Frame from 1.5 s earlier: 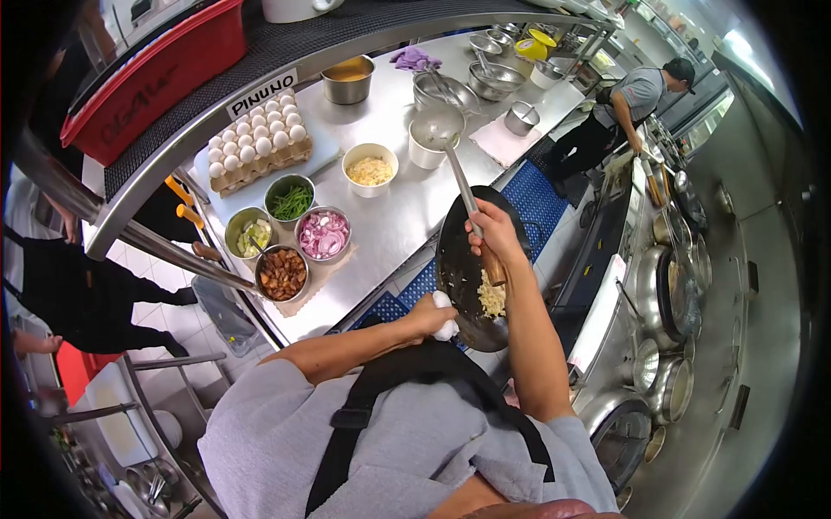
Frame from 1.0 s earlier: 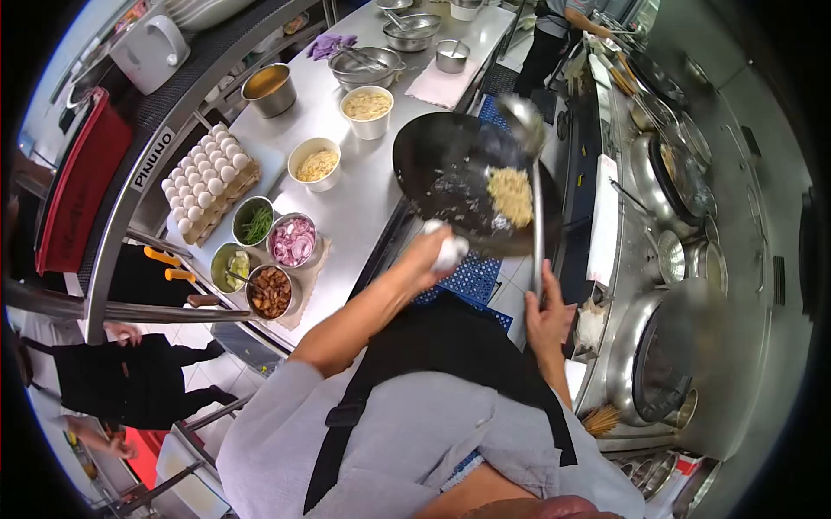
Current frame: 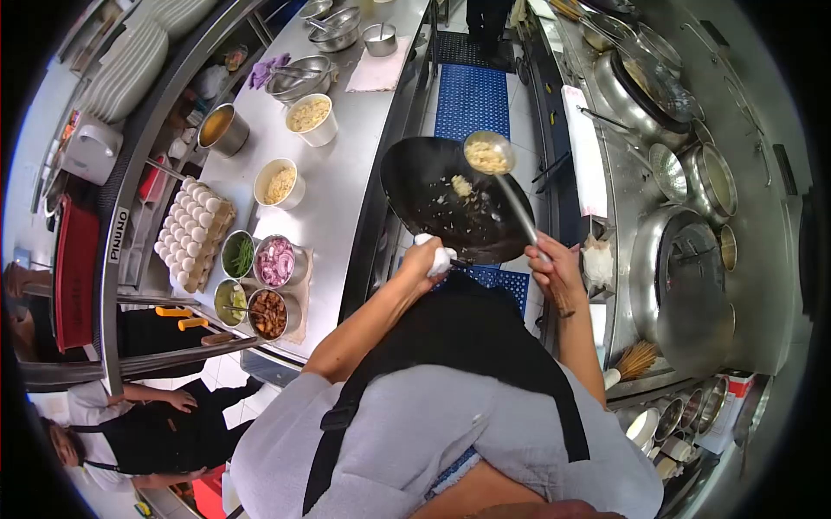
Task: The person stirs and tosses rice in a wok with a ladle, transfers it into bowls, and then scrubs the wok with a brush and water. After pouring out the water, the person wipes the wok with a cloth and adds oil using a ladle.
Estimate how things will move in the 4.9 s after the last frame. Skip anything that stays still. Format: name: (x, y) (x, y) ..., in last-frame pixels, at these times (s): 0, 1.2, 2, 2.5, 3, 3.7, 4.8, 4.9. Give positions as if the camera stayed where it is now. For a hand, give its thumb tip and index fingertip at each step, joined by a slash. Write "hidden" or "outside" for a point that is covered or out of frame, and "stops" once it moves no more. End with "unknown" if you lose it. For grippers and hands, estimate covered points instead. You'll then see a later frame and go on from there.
black wok: (454, 200) (442, 201) (419, 194) (404, 187) (403, 164) (634, 181) (696, 266) (698, 265)
long metal ladle with wooden grip: (512, 197) (321, 183) (281, 177) (292, 135) (334, 98) (660, 258) (743, 258) (746, 249)
small white cloth: (435, 256) (425, 266) (392, 266) (373, 264) (374, 250) (585, 224) (664, 252) (648, 224)
left hand: (442, 232)/(446, 238) (430, 257)/(425, 258) (398, 256)/(399, 255) (381, 257)/(387, 250) (381, 243)/(388, 237) (596, 227)/(597, 220) (674, 249)/(667, 251) (662, 227)/(654, 220)
right hand: (538, 236)/(527, 230) (380, 225)/(365, 197) (342, 212)/(321, 184) (338, 187)/(332, 154) (384, 164)/(379, 130) (605, 316)/(596, 332) (717, 280)/(717, 279) (725, 270)/(724, 269)

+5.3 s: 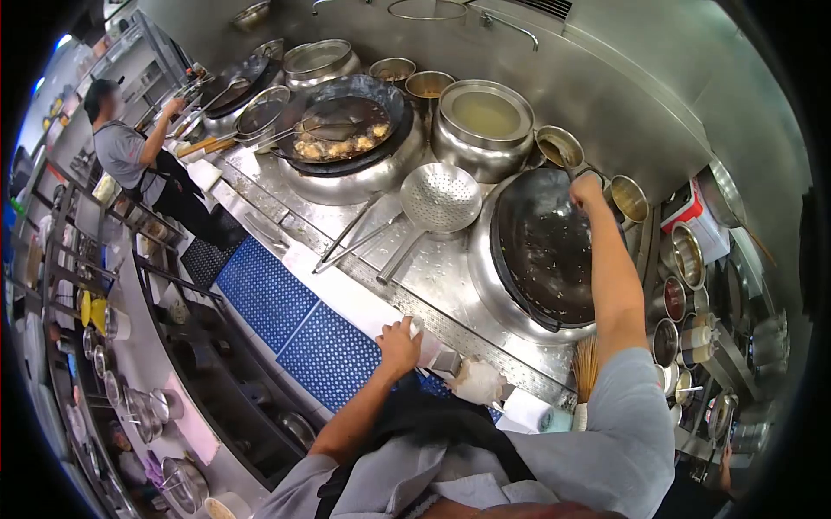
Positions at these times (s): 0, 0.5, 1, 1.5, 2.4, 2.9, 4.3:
long metal ladle with wooden grip: (566, 163) (557, 133) (528, 152) (573, 222) (529, 138) (540, 161) (573, 277)
perforated steel skimmer: (438, 201) (438, 201) (457, 174) (536, 214) (440, 207) stops
left hand: (422, 337)/(410, 319) (384, 251)/(387, 260) (418, 252)/(417, 255) (505, 266)/(501, 269) (408, 267)/(413, 267) (349, 343)/(351, 345) (344, 443)/(342, 447)
right hand: (576, 186)/(575, 187) (554, 181)/(554, 171) (541, 186)/(537, 191) (571, 302)/(576, 282) (517, 177)/(519, 170) (575, 212)/(572, 216) (578, 361)/(578, 347)

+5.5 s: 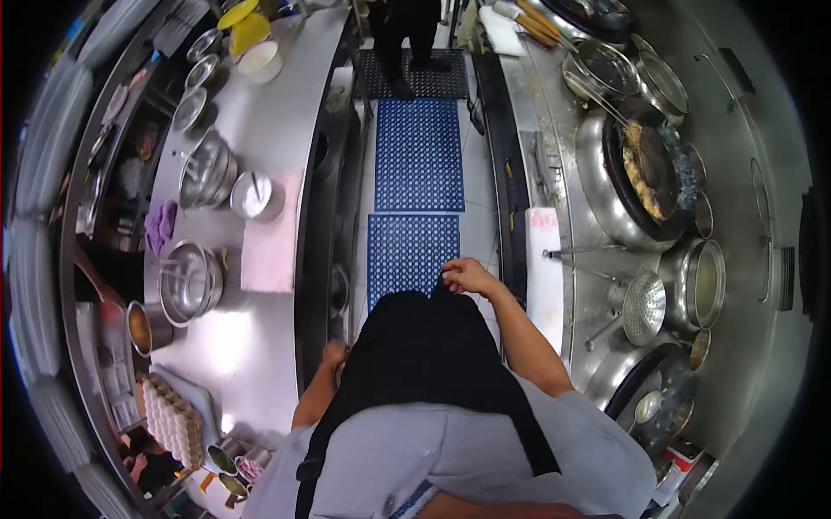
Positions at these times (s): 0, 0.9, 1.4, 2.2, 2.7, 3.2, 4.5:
wire mesh spider strainer: (647, 149) (647, 149) (648, 159) (674, 207) (656, 146) (657, 134) (642, 160)
batch of golden fried pieces: (640, 175) (640, 175) (640, 175) (640, 175) (637, 136) (645, 144) (648, 149)
left hand: (347, 345)/(346, 348) (362, 284)/(362, 284) (402, 221)/(404, 222) (385, 214)/(387, 216) (367, 244)/(365, 245) (368, 249)/(366, 249) (373, 243)/(366, 248)
right hand: (447, 275)/(445, 268) (479, 181)/(472, 183) (594, 84)/(593, 83) (662, 251)/(660, 252) (649, 205)/(646, 207) (662, 227)/(667, 218) (643, 221)/(645, 219)

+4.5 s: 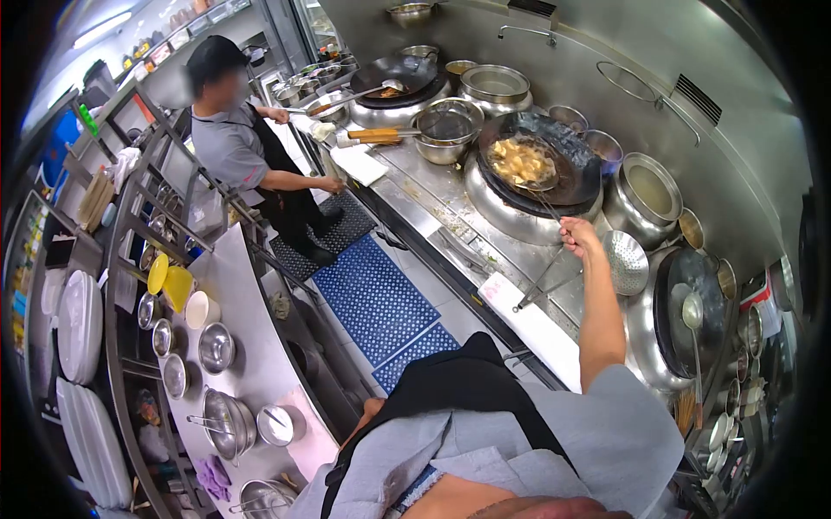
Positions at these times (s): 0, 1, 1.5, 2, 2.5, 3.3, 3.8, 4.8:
wire mesh spider strainer: (527, 166) (554, 167) (545, 174) (539, 165) stops
batch of golden fried pieces: (522, 161) (550, 158) (538, 169) (534, 158) stops
left hand: (389, 398)/(387, 404) (396, 392)/(393, 397) (396, 391)/(393, 394) (398, 365)/(399, 367) (525, 511)/(541, 502) (448, 404)/(445, 400) (449, 451)/(444, 452) (436, 428)/(435, 427)
right hand: (560, 222)/(561, 218) (568, 250)/(562, 249) (566, 221)/(565, 224) (531, 277)/(516, 282) (530, 412)/(532, 412) (589, 444)/(597, 439) (597, 439)/(601, 437) (572, 366)/(574, 364)

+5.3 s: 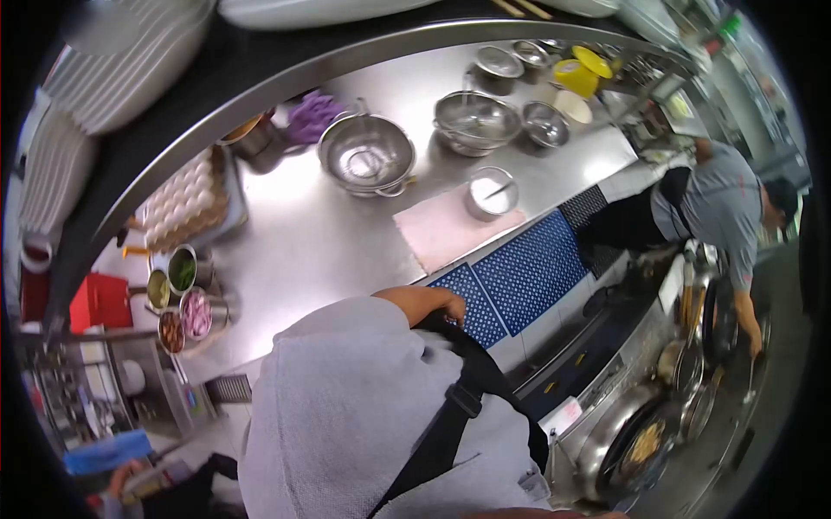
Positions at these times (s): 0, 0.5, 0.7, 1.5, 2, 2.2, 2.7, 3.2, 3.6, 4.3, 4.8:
left hand: (460, 328)/(456, 326) (438, 325)/(433, 320) (452, 328)/(448, 323) (545, 378)/(540, 374) (550, 392)/(540, 392) (543, 408)/(531, 407) (564, 373)/(557, 374) (538, 376)/(531, 372) (536, 388)/(534, 382) (541, 393)/(543, 389) (529, 394)/(530, 393)
right hand: (538, 421)/(537, 422) (553, 378)/(551, 378) (549, 357)/(548, 358) (545, 331)/(543, 332) (540, 339)/(537, 339) (537, 350)/(534, 351) (577, 433)/(574, 422) (614, 468)/(616, 465) (621, 494)/(620, 491) (621, 458)/(621, 451) (612, 480)/(611, 477)

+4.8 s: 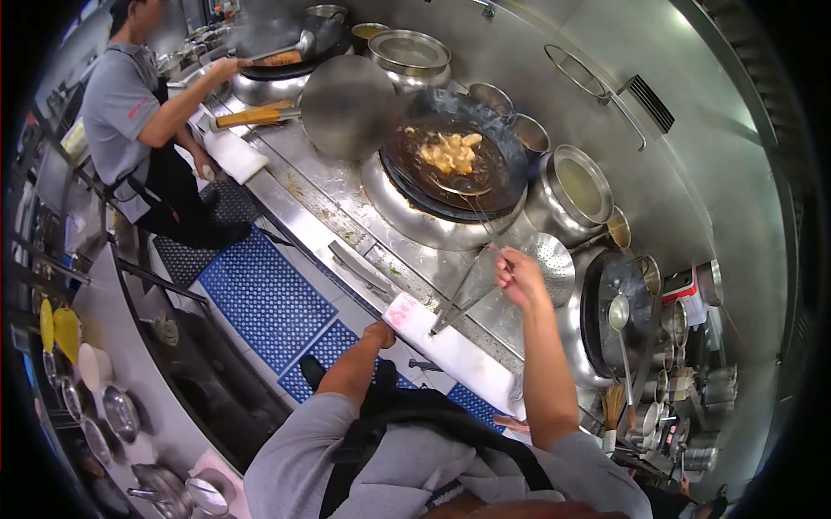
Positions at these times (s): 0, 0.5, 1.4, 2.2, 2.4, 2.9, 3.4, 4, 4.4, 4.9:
wire mesh spider strainer: (460, 166) (463, 158) (462, 159) (462, 146) (459, 150) (467, 174) (457, 150) (454, 151) (462, 168) (445, 63)
batch of golden fried pieces: (451, 152) (454, 150) (459, 149) (456, 139) (457, 142) (463, 166) (454, 141) (448, 137) (451, 156) (433, 51)
left hand: (391, 338)/(390, 329) (321, 391)/(317, 386) (321, 381)/(320, 382) (486, 336)/(490, 322) (495, 339)/(502, 326) (511, 356)/(515, 345) (478, 355)/(484, 345) (393, 360)/(399, 345) (300, 357)/(299, 354) (265, 349)/(266, 353)
right hand: (503, 248)/(499, 249) (502, 243)/(502, 245) (482, 248)/(482, 254) (470, 227)/(467, 232) (469, 234)/(466, 240) (497, 253)/(496, 256) (471, 229)/(470, 234) (455, 252)/(452, 258) (453, 254)/(449, 262) (421, 140)/(414, 138)

